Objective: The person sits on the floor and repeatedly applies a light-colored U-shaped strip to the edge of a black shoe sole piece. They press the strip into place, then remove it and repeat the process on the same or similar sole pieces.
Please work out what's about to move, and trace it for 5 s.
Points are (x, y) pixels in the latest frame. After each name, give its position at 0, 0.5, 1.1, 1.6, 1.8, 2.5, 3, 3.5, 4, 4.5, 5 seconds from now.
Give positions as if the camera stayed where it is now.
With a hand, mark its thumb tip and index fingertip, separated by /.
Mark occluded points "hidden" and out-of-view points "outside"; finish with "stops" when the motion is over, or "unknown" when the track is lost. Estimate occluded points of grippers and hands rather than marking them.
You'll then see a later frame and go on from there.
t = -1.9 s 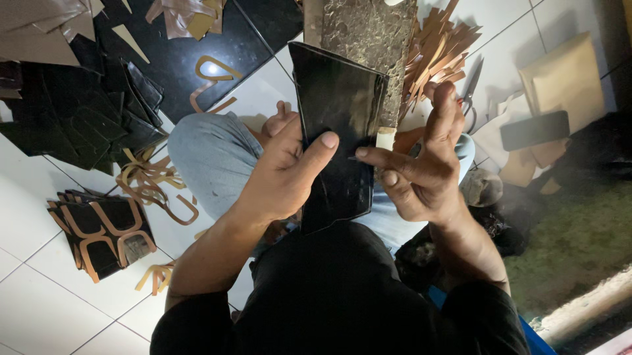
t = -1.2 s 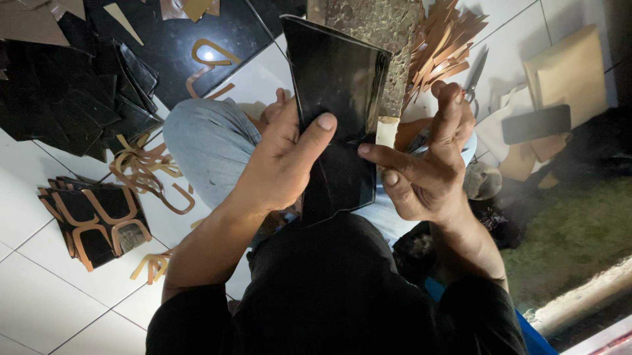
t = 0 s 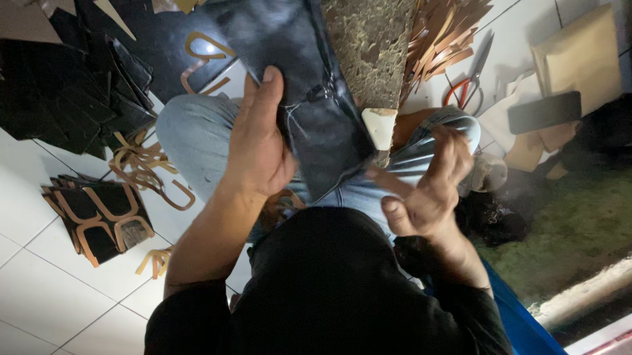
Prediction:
black shoe sole piece: (308, 99) (343, 114) (319, 125) (317, 112) (322, 113) (336, 141) (337, 138) (339, 132) (347, 125) (298, 101) (294, 89)
left hand: (274, 74)/(296, 46) (242, 153)/(295, 127) (315, 165)/(310, 113) (311, 154)/(296, 86) (311, 156)/(299, 81) (321, 189)/(327, 117) (322, 188)/(326, 109) (325, 183)/(331, 108) (331, 179)/(336, 104) (300, 149)/(286, 91) (295, 147)/(276, 85)
right hand: (382, 200)/(384, 160) (431, 103)/(489, 31) outside outside (441, 21)/(407, 34) (428, 86)/(405, 58) (408, 113)/(383, 94) (391, 148)/(370, 128) (361, 173)/(349, 147) (449, 32)/(430, 15) outside

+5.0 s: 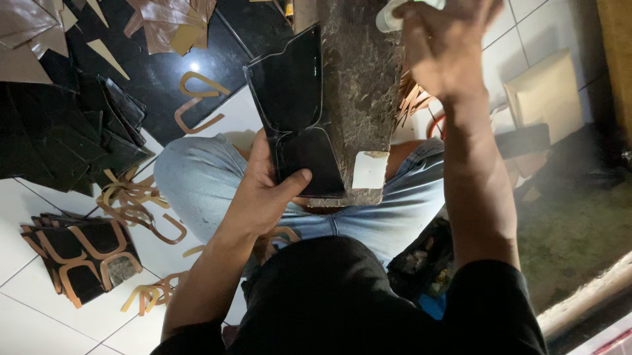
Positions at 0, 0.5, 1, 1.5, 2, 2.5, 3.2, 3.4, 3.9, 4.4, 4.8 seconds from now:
black shoe sole piece: (296, 118) (313, 112) (333, 118) (327, 116) (322, 109) (319, 103) (368, 134) stops
tan U-shaped strip: (201, 85) (201, 85) (201, 85) (201, 85) (201, 85) (201, 85) (201, 85) (198, 86) (191, 90) (184, 93) (178, 63)
left hand: (308, 175)/(290, 119) (315, 172)/(305, 113) (329, 193)/(326, 126) (331, 190)/(315, 116) (327, 178)/(318, 120) (334, 168)/(321, 107) (245, 185)/(242, 191) (233, 216)/(225, 227) (121, 207)/(132, 210) (189, 91)/(185, 82) (197, 87)/(193, 82)
right hand: (416, 26)/(400, 17) (459, 68)/(420, 63) (379, 154)/(354, 145) (389, 168)/(364, 158) (397, 199)/(370, 185) (399, 230)/(376, 209) (444, 212)/(428, 191) (397, 199)/(406, 187) (375, 194)/(379, 175) (415, 204)/(427, 185) (414, 191)/(429, 172)

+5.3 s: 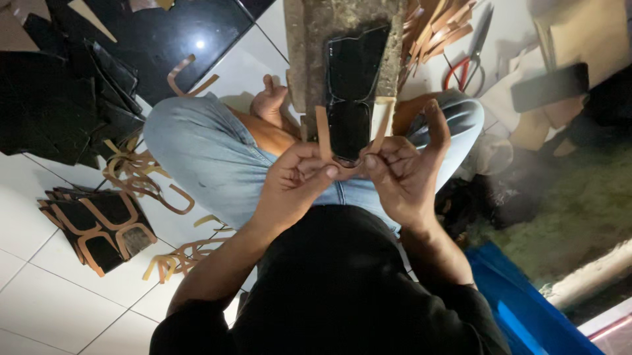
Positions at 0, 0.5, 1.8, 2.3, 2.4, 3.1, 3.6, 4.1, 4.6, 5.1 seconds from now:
tan U-shaped strip: (351, 158) (382, 93) (374, 80) (373, 79) (372, 78) stops
left hand: (332, 171)/(330, 152) (362, 104)/(359, 99) (376, 117)/(373, 97) (373, 111)/(373, 91) (373, 112)/(373, 91) (383, 114)/(389, 88) (382, 115)/(388, 90) (384, 119)/(386, 93) (348, 43)/(331, 29) (354, 45)/(347, 29)
right hand: (370, 160)/(434, 112) (405, 102)/(477, 59) (392, 81)/(460, 35) (399, 65)/(460, 20) (399, 56)/(454, 17) (414, 47)/(452, 22) (400, 58)/(483, 2) (407, 60)/(470, 2) (355, 97)/(388, 47) (354, 96)/(375, 47)

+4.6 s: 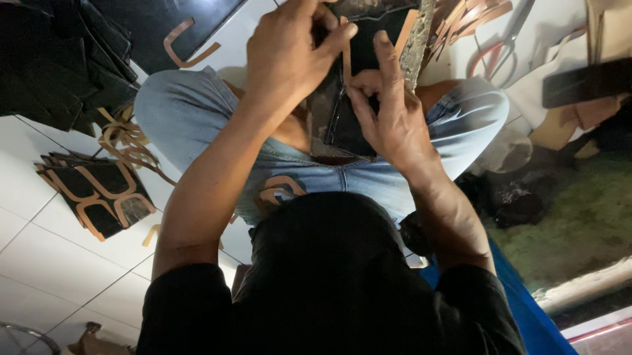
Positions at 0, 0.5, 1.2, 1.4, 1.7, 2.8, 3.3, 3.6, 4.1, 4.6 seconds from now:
left hand: (349, 27)/(330, 9) (356, 29)/(348, 9) (356, 28)/outside (357, 27)/(345, 13) (357, 26)/(341, 15) (351, 84)/(344, 58) (359, 83)/(351, 50) (229, 46)/(217, 14) (83, 170)/(92, 163) (207, 209)/(186, 200)
right hand: (353, 90)/(392, 40) (352, 90)/(376, 40) (354, 92)/(362, 53) (353, 91)/(364, 51) (355, 91)/(368, 54) (375, 92)/(436, 47) (379, 92)/(439, 43) (461, 126)/(516, 103) (342, 187)/(346, 174) (261, 214)/(237, 185)

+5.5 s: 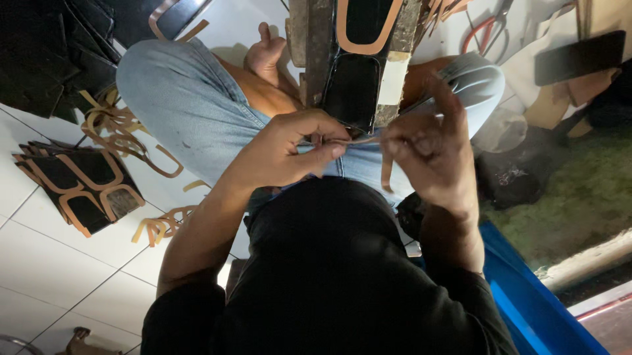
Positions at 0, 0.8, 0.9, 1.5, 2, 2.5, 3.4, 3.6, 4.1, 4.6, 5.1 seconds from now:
tan U-shaped strip: (357, 150) (355, 77) (355, 77) (357, 80) (364, 79) (367, 86) (368, 87) (370, 88) (373, 87) (351, 75) (330, 70)
left hand: (342, 153)/(350, 137) (344, 66)/(335, 63) (343, 67)/(334, 65) (349, 68)/(337, 65) (365, 74)/(371, 53) (364, 83)/(382, 60) (381, 97)/(378, 60) (382, 99)/(379, 59) (374, 111)/(378, 60) (324, 93)/(318, 72) (316, 107)/(299, 95)
right hand: (393, 145)/(434, 78) (382, 64)/(429, 23) (382, 63)/(429, 22) (385, 65)/(434, 20) (387, 66)/(440, 21) (387, 108)/(436, 66) (374, 131)/(428, 93) (374, 129)/(429, 92) (374, 131)/(431, 92) (380, 100)/(431, 60) (332, 76)/(338, 26)

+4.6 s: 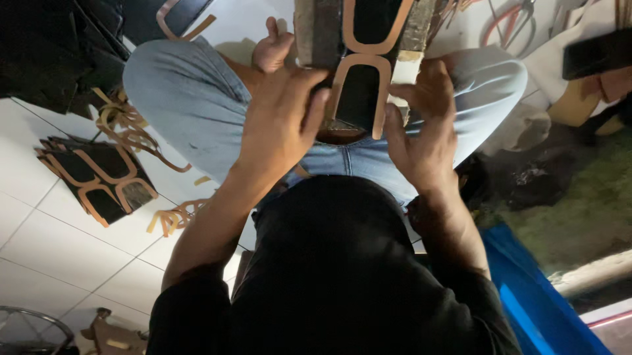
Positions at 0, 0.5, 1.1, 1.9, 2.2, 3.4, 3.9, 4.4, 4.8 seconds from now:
black shoe sole piece: (367, 53) (367, 53) (367, 53) (367, 53) (367, 53) (101, 161) (72, 205) stops
tan U-shaped strip: (373, 30) (373, 30) (373, 30) (373, 30) (373, 30) (75, 174) (63, 205) stops
tan U-shaped strip: (360, 81) (338, 77) (340, 77) (377, 74) (375, 79) (119, 146) hidden hidden hidden
left hand: (332, 99)/(326, 78) (323, 112)/(306, 99) (328, 118)/(328, 103) (360, 104)/(367, 68) (344, 101)/(347, 82) (85, 187)/(86, 176) (141, 186)/(139, 182) (41, 66)/(15, 83) (65, 70)/(42, 75)
right hand: (390, 106)/(445, 70) (340, 81)/(345, 36) (338, 88)/(354, 37) (395, 89)/(424, 53) (401, 124)/(459, 95) (362, 167)/(386, 114) (363, 153)/(382, 107) (392, 145)/(413, 104) (385, 153)/(400, 112)

